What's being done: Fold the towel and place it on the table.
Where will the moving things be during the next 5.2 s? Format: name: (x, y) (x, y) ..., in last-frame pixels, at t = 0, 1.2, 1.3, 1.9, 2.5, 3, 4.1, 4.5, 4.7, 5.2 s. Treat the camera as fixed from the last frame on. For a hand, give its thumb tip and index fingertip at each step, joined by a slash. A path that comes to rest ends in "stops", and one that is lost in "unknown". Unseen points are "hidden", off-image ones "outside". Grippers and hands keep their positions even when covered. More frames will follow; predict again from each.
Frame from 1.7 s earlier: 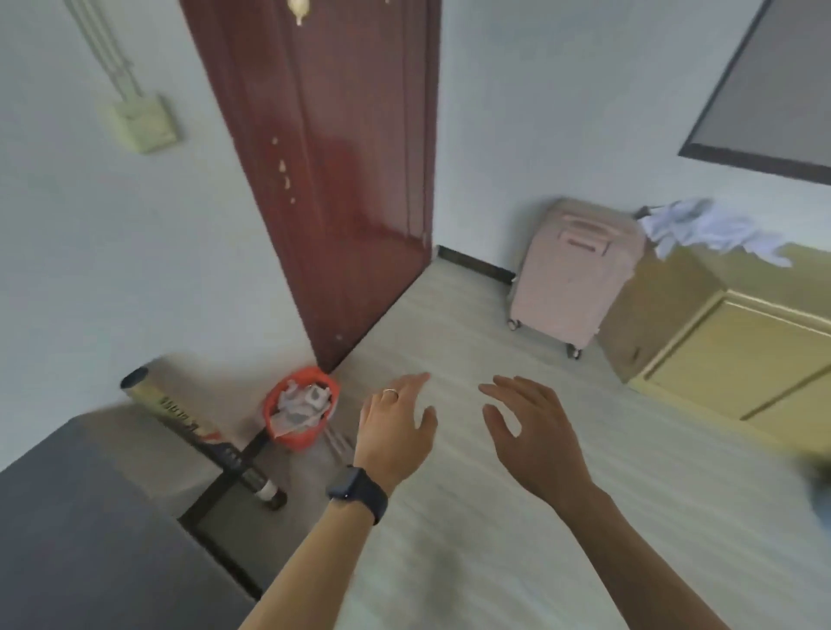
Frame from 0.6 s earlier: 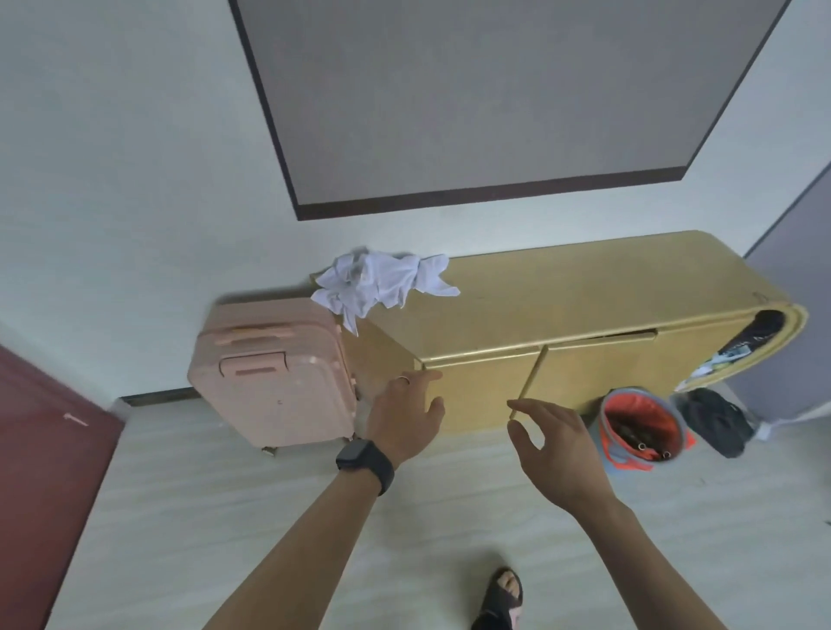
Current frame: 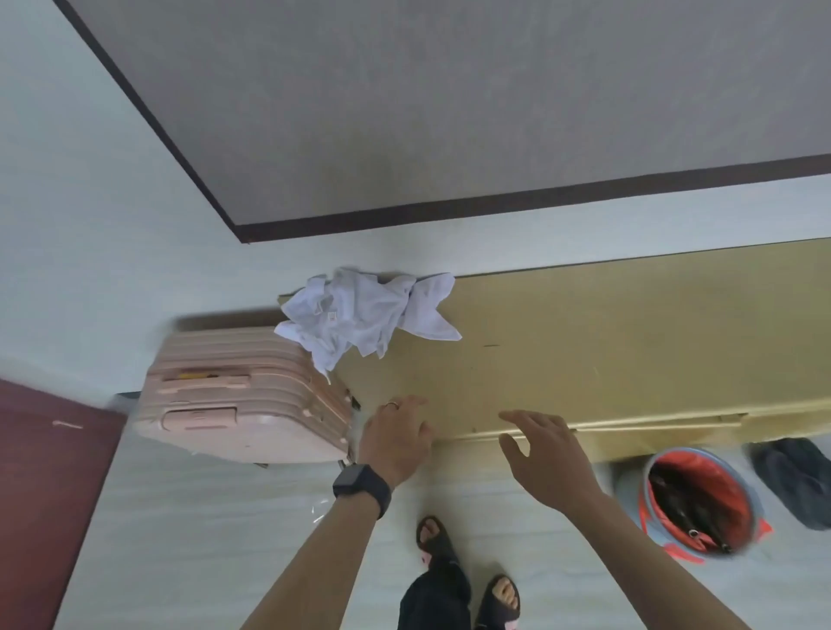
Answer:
small white towel: (428, 308) (466, 293) (494, 311) (513, 299) (503, 323) (513, 388) (522, 386) (521, 367) (515, 363) (510, 378)
left hand: (425, 421)/(426, 398) (489, 302)/(488, 302) (485, 296)/(487, 296) (461, 267)/(455, 272) (459, 355)/(457, 355) (457, 373)/(459, 375) (489, 379)/(479, 372) (502, 364)/(510, 348) (517, 421)/(508, 405) (480, 447)/(502, 433)
right hand: (505, 436)/(500, 415) (500, 303)/(497, 307) (517, 293)/(511, 298) (584, 249)/(574, 253) (581, 342)/(574, 343) (573, 370)/(565, 373) (574, 379)/(576, 380) (546, 406)/(558, 413) (542, 418)/(544, 403) (545, 433)/(543, 426)

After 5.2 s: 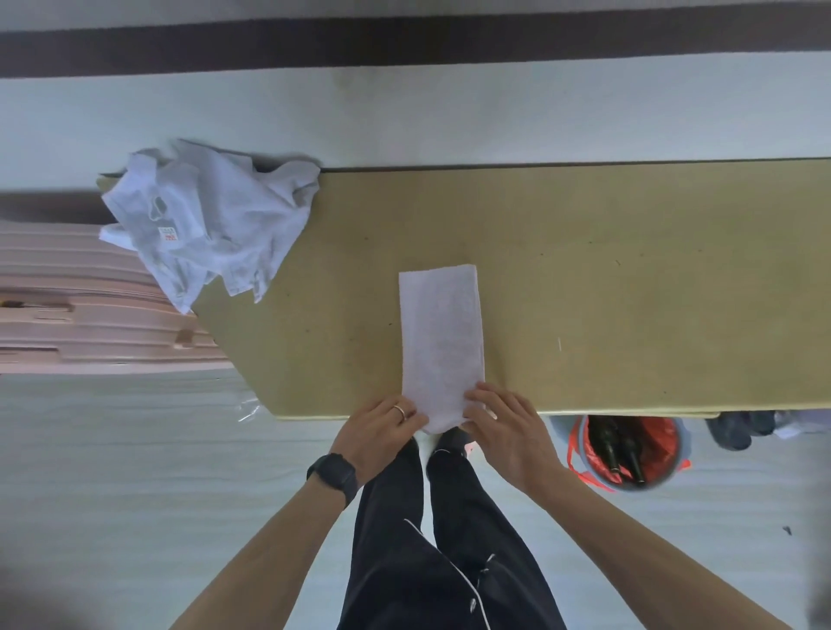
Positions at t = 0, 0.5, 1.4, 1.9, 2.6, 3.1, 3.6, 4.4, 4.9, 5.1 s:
small white towel: (441, 346) (443, 327) (446, 322) (454, 322) (425, 350) (210, 501) outside outside outside outside
left hand: (387, 433)/(417, 421) (413, 298)/(416, 291) (402, 272)/(402, 276) (425, 289)/(412, 284) (399, 353)/(393, 342) (62, 620)/(84, 601) outside outside outside outside
right hand: (472, 424)/(471, 417) (477, 306)/(471, 303) (466, 270)/(467, 272) (470, 325)/(498, 334) (454, 335)/(449, 329) (160, 531)/(150, 523) outside outside outside outside

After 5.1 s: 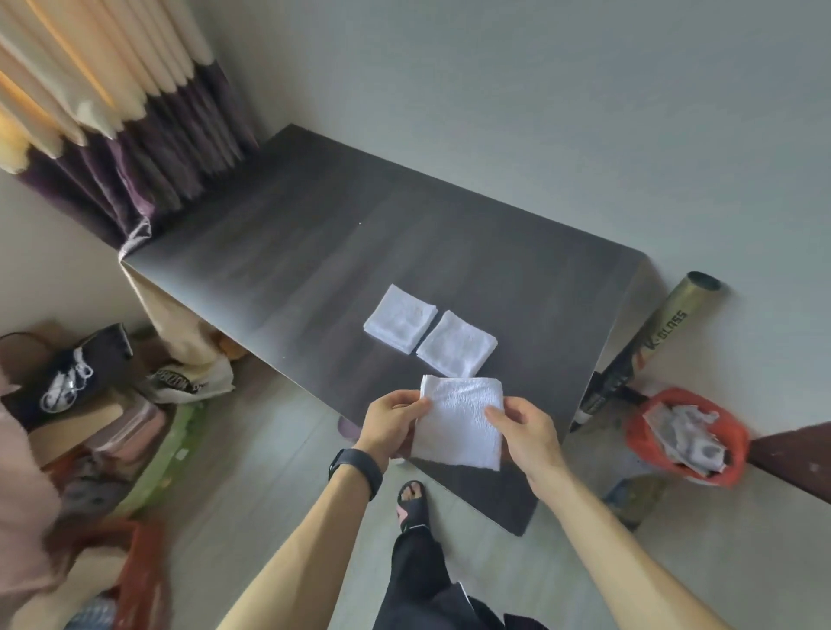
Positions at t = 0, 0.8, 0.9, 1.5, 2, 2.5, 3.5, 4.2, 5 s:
small white towel: (458, 422) (458, 363) (457, 365) (462, 365) (462, 365) (462, 365) hidden hidden hidden
left hand: (430, 402)/(430, 404) (440, 320)/(441, 320) (439, 320)/(440, 321) (446, 344)/(457, 323) (447, 348)/(456, 320) (467, 350)/(483, 321) unknown
right hand: (487, 408)/(486, 407) (479, 346)/(481, 348) (481, 347)/(483, 349) (469, 351)/(481, 340) (465, 358)/(488, 342) (495, 380)/(512, 363) unknown

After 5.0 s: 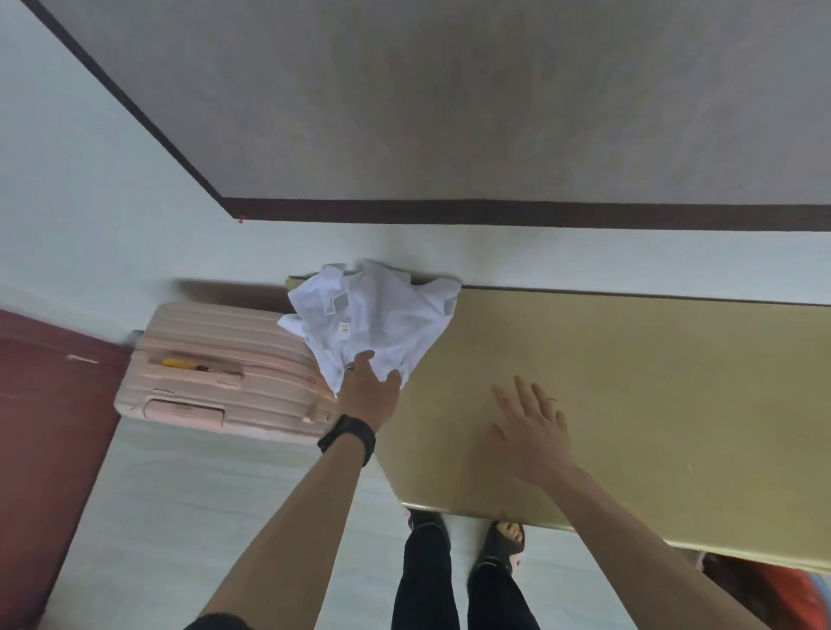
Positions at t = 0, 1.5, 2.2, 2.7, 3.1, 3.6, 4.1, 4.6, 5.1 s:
small white towel: (396, 327) (595, 387) (621, 412) (619, 493) (589, 426) (570, 401) (562, 411) (566, 416) (566, 422)
left hand: (394, 371)/(371, 353) (546, 333)/(539, 330) (529, 347)/(516, 347) (514, 446)/(502, 438) (518, 353)/(504, 359) (503, 383)/(500, 380) (496, 424)/(484, 424) (499, 433)/(491, 432) (502, 444)/(493, 438)
right hand: (493, 422)/(497, 384) (636, 317)/(606, 310) (775, 377)/(748, 371) (753, 468)/(738, 473) (680, 372)/(682, 381) (651, 408)/(647, 409) (643, 444)/(641, 445) (651, 452)/(648, 455) (647, 454)/(652, 460)

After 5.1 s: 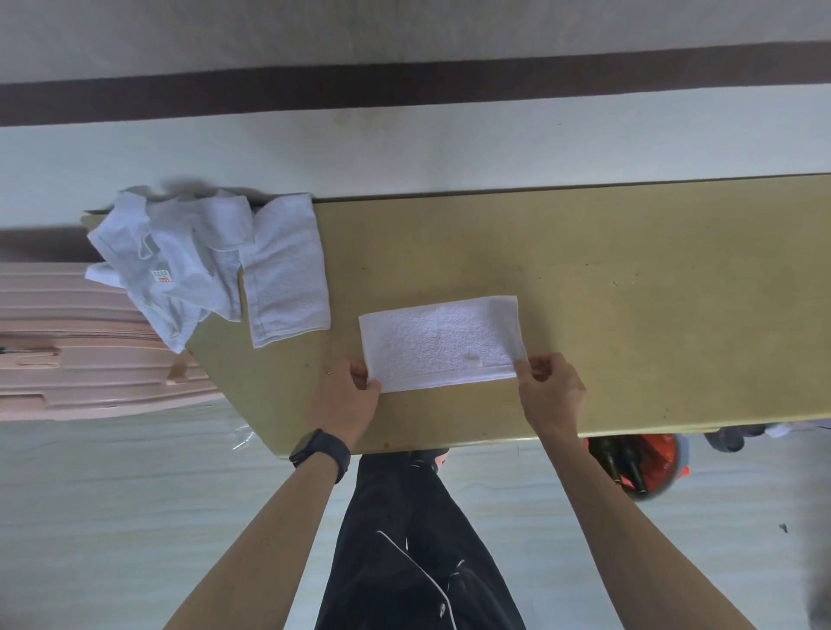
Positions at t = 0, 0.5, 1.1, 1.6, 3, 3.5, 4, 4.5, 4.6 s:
small white towel: (443, 343) (446, 346) (455, 354) (430, 311) (433, 343) (438, 340) (429, 340) stops
left hand: (375, 378)/(366, 374) (431, 344)/(417, 311) (425, 359)/(413, 323) (426, 377)/(425, 355) (407, 300)/(410, 296) (419, 341)/(421, 309) (409, 344)/(389, 308) (406, 325)/(400, 334) (408, 324)/(399, 328)
right hand: (522, 361)/(528, 365) (473, 332)/(480, 303) (485, 363)/(505, 333) (450, 399)/(463, 365) (468, 305)/(460, 302) (458, 334)/(468, 307) (450, 341)/(482, 308) (455, 333)/(463, 331) (455, 328)/(461, 329)

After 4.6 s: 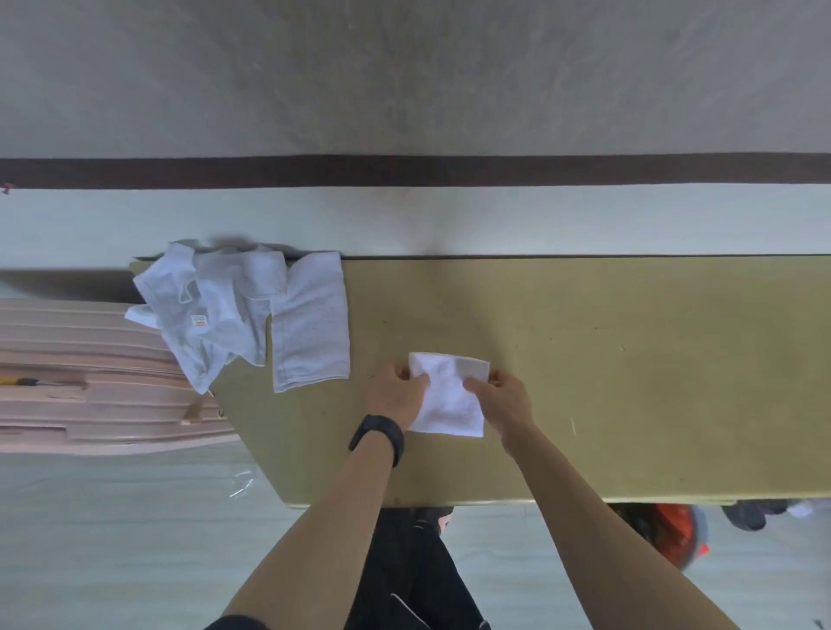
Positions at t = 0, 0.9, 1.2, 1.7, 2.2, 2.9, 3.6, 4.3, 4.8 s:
small white towel: (447, 394) outside hidden hidden hidden hidden hidden hidden hidden
right hand: (469, 383)/(475, 384) outside unknown

